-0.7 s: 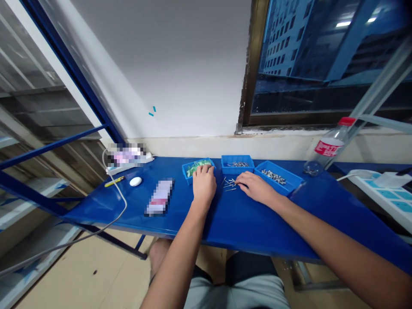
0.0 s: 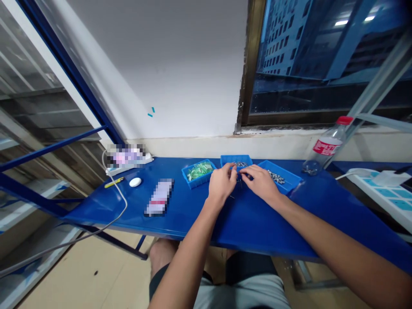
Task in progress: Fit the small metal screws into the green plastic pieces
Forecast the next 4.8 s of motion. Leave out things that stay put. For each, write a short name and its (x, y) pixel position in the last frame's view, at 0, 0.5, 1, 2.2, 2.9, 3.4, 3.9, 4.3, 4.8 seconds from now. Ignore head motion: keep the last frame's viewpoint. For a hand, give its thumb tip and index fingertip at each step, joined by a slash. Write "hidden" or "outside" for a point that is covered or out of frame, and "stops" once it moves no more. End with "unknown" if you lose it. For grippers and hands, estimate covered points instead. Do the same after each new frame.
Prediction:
small metal screw: (239, 173) (236, 174) (236, 175) (238, 181) (236, 176) (235, 176) (240, 164) hidden hidden
small metal screw: hidden hidden hidden hidden hidden hidden hidden (237, 181) (237, 173)
left hand: (236, 170)/(238, 166) (236, 173)/(238, 172) (236, 178)/(233, 176) (238, 184)/(235, 182) (237, 175)/(230, 166) (232, 176)/(234, 168) (235, 187)/(238, 183) (232, 186)/(237, 183) (233, 182)/(235, 176)
right hand: (243, 175)/(237, 176) (241, 175)/(238, 177) (238, 174)/(237, 170) (241, 181)/(241, 182) (236, 181)/(236, 184) (237, 178)/(238, 179) (242, 167)/(241, 172) (241, 183)/(237, 183) (244, 177)/(236, 174)

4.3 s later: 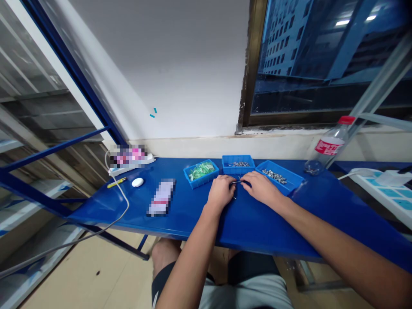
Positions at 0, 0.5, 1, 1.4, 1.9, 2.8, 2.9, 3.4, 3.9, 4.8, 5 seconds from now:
small metal screw: (239, 181) (238, 173) (236, 176) (237, 178) (236, 177) hidden hidden hidden hidden hidden hidden
small metal screw: hidden hidden hidden hidden hidden hidden hidden (228, 181) (232, 176) stops
left hand: (234, 185)/(239, 183) (235, 181)/(237, 176) (236, 176)/(237, 173) (239, 180)/(234, 180) (237, 174)/(229, 168) (223, 168)/(224, 165) (222, 168)/(223, 165) (224, 169)/(225, 166) (228, 172)/(229, 169) (236, 176)/(240, 175) (236, 176)/(237, 175)
right hand: (243, 183)/(239, 183) (245, 176)/(238, 173) (239, 179)/(237, 179) (239, 176)/(238, 176) (238, 179)/(237, 182) (234, 181)/(234, 183) (231, 191)/(227, 187) (233, 188)/(223, 187) (238, 180)/(230, 179) (240, 177)/(237, 177) (239, 178)/(237, 176)

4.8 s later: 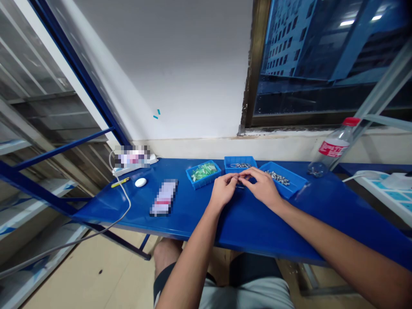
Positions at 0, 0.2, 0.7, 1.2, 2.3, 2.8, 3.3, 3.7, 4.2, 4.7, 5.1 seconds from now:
left hand: (238, 177)/(243, 176) (238, 176)/(240, 175) (241, 183)/(235, 181) (239, 177)/(233, 173) (232, 176)/(232, 171) (233, 177)/(233, 171) (233, 177)/(236, 172) (239, 177)/(241, 174) (237, 179)/(234, 168) (240, 182)/(238, 169) (240, 177)/(233, 168)

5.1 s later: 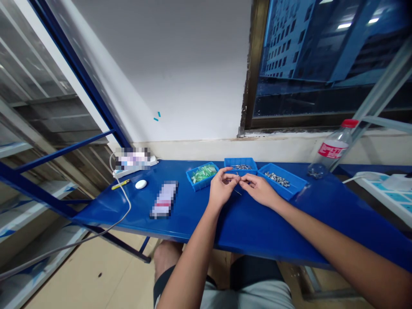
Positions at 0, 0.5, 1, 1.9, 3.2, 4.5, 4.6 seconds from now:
small metal screw: (239, 179) (244, 170) hidden hidden hidden hidden hidden
left hand: (240, 178)/(233, 169) (233, 177)/(233, 172) (233, 176)/(233, 172) (233, 178)/(235, 173) (240, 181)/(242, 172) (240, 182)/(239, 171) (239, 179)/(236, 170)
right hand: (240, 183)/(238, 185) (243, 171)/(243, 176) (245, 185)/(239, 185) (246, 182)/(238, 175) (244, 182)/(240, 175) (244, 180)/(244, 181) (243, 179)/(242, 181)

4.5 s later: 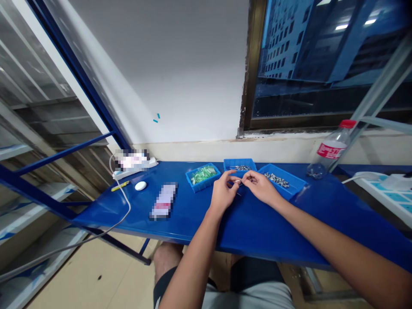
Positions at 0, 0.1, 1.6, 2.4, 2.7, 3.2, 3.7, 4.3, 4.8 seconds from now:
small metal screw: hidden hidden (236, 177) (238, 180) (239, 179) (240, 179) (244, 167) hidden hidden
left hand: (240, 183)/(238, 172) (239, 180)/(235, 171) (232, 177)/(233, 173) (241, 184)/(236, 181) (240, 183)/(235, 178) (241, 180)/(236, 171) (233, 175)/(232, 173) (229, 175)/(230, 173) (238, 180)/(240, 177)
right hand: (243, 181)/(243, 182) (242, 180)/(242, 182) (243, 181)/(235, 179) (241, 181)/(239, 179) (242, 179)/(241, 180) (240, 182)/(240, 183) (244, 171)/(242, 176) (251, 186)/(243, 186) (242, 180)/(241, 181)

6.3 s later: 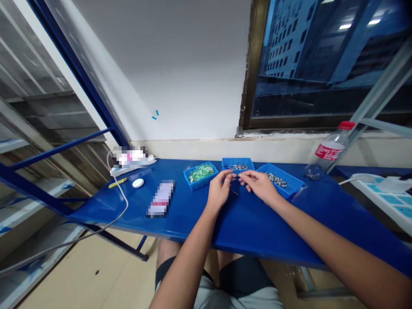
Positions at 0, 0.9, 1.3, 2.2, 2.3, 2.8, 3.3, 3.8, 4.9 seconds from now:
small metal screw: hidden (235, 178) (239, 177) (237, 178) (237, 178) (238, 181) (240, 169) hidden hidden
small metal screw: (236, 193) (236, 193) (236, 193) (236, 193) (236, 193) (236, 193) (236, 193) (235, 192) (238, 176)
left hand: (232, 175)/(235, 172) (230, 174)/(231, 171) (237, 179)/(236, 172) (237, 180)/(230, 178) (236, 178)/(228, 176) (243, 181)/(238, 170) (228, 173)/(224, 167) (227, 173)/(225, 168) (237, 178)/(235, 172)
right hand: (240, 176)/(239, 178) (242, 183)/(236, 181) (243, 179)/(241, 176) (240, 179)/(238, 181) (239, 180)/(237, 182) (240, 182)/(240, 183) (239, 171)/(239, 177) (237, 192)/(233, 195) (241, 181)/(239, 175)

